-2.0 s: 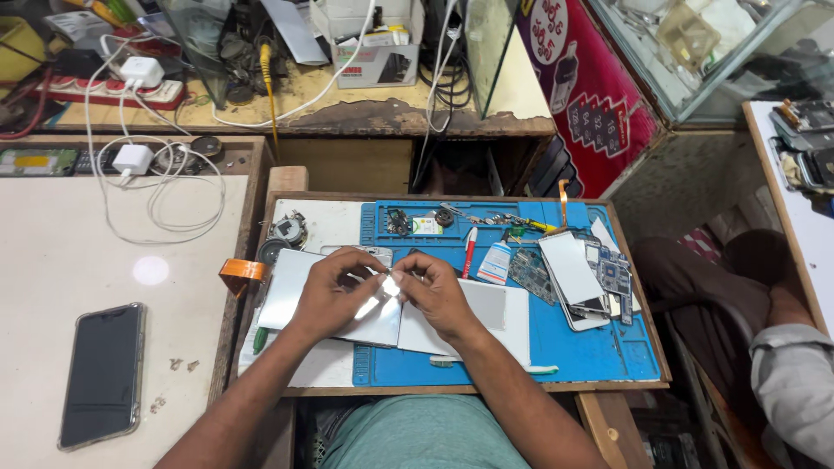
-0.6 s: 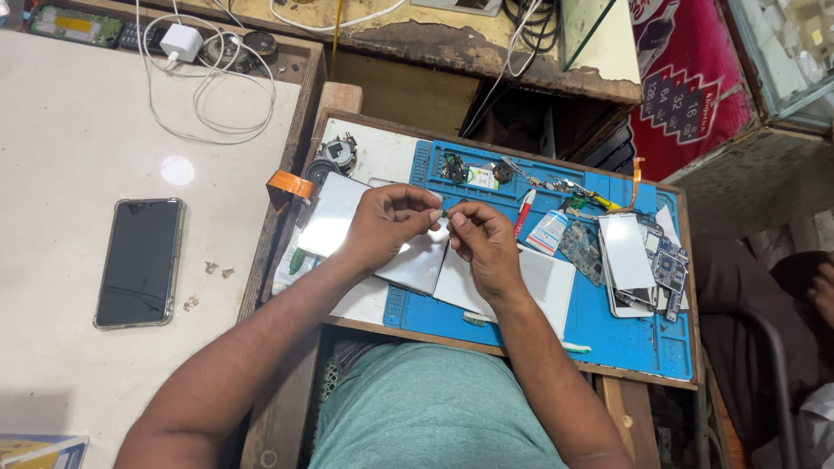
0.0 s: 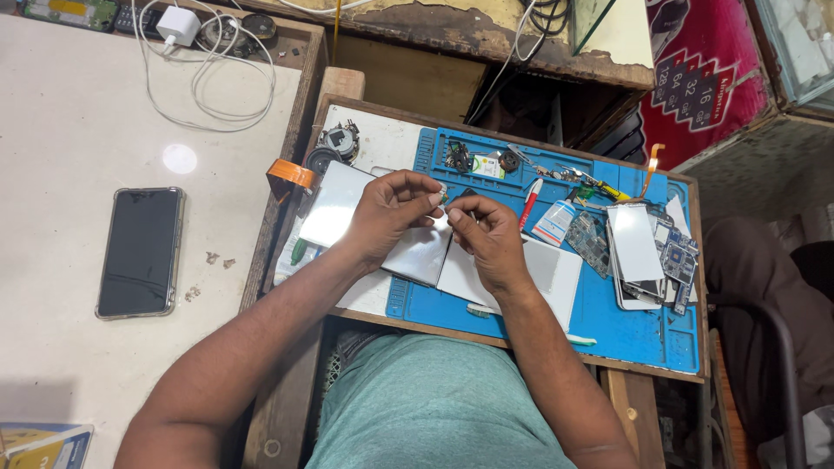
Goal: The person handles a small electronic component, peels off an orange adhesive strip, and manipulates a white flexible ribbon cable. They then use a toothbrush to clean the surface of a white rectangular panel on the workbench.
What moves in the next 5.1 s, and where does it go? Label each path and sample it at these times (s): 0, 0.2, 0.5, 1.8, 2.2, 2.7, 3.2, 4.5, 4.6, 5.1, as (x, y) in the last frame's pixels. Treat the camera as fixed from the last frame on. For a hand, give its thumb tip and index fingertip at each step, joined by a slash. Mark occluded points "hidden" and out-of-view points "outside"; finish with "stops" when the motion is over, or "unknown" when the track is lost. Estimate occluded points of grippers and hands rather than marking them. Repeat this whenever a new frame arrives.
small translucent strip: (442, 198) (443, 201) (447, 203) (453, 218) (455, 217) (455, 211) (448, 212) (434, 197) (436, 199) (436, 205)
left hand: (436, 200)/(437, 190) (437, 202)/(439, 191) (436, 204)/(442, 194) (441, 222)/(452, 210) (440, 224)/(447, 215) (443, 217)/(452, 201) (439, 216)/(443, 202) (431, 201)/(429, 191) (432, 202)/(431, 190) (432, 205)/(434, 197)
right hand: (452, 215)/(448, 213) (456, 211)/(452, 213) (463, 208)/(459, 212) (459, 222)/(461, 222) (466, 213)/(466, 216) (463, 215)/(463, 217) (454, 219)/(452, 221) (490, 195)/(487, 185) (493, 192)/(492, 184) (518, 180)/(506, 194)

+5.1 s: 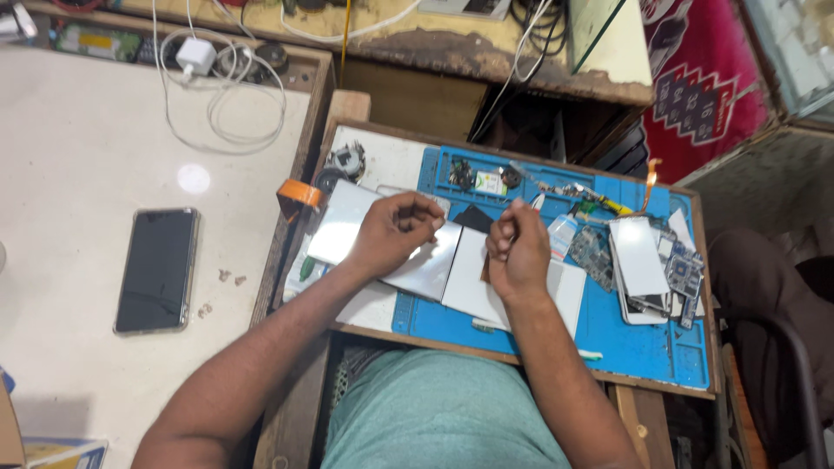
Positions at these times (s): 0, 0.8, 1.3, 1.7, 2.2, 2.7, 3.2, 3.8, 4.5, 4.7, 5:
small translucent strip: (440, 221) (446, 229) (454, 229) (453, 231) (454, 235) (459, 234) (443, 225) stops
left hand: (437, 222)/(439, 214) (442, 235)/(446, 223) (447, 236)/(444, 227) (446, 235)/(445, 229) (447, 237)/(447, 230) (450, 238)/(449, 230) (437, 226)/(435, 221) (431, 226)/(441, 219) (444, 235)/(434, 228) (445, 236)/(437, 229) (437, 229)/(435, 225)
right hand: (519, 197)/(509, 210) (449, 233)/(445, 232) (454, 231)/(451, 233) (457, 234)/(451, 235) (452, 237)/(449, 238) (450, 234)/(452, 235) (450, 246)/(452, 228) (458, 232)/(450, 224) (451, 235)/(451, 209) stops

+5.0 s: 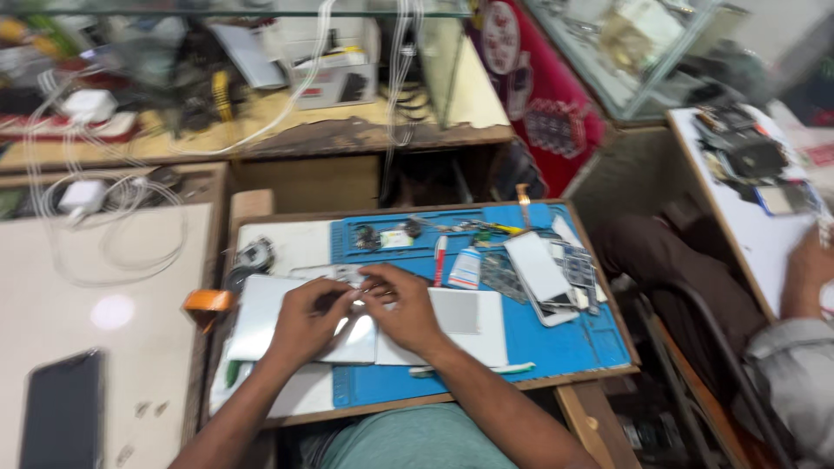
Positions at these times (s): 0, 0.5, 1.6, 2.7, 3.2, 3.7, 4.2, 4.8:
right hand: (363, 299)/(360, 272) (367, 291)/(366, 285) (360, 298)/(358, 285) (365, 288)/(365, 279) (369, 283)/(368, 276) (363, 286)/(362, 279) (359, 292)/(354, 283) (359, 299)/(360, 296)

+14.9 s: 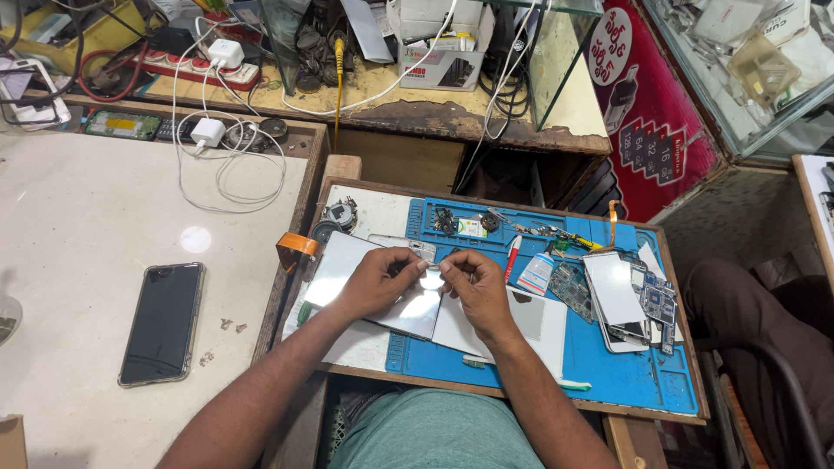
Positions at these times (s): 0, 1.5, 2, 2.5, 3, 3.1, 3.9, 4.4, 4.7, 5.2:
right hand: (441, 267)/(440, 269) (433, 272)/(436, 273) (443, 271)/(449, 270) (459, 272)/(461, 271) (457, 274)/(459, 271) (456, 273)/(459, 271) (446, 276)/(450, 275) stops

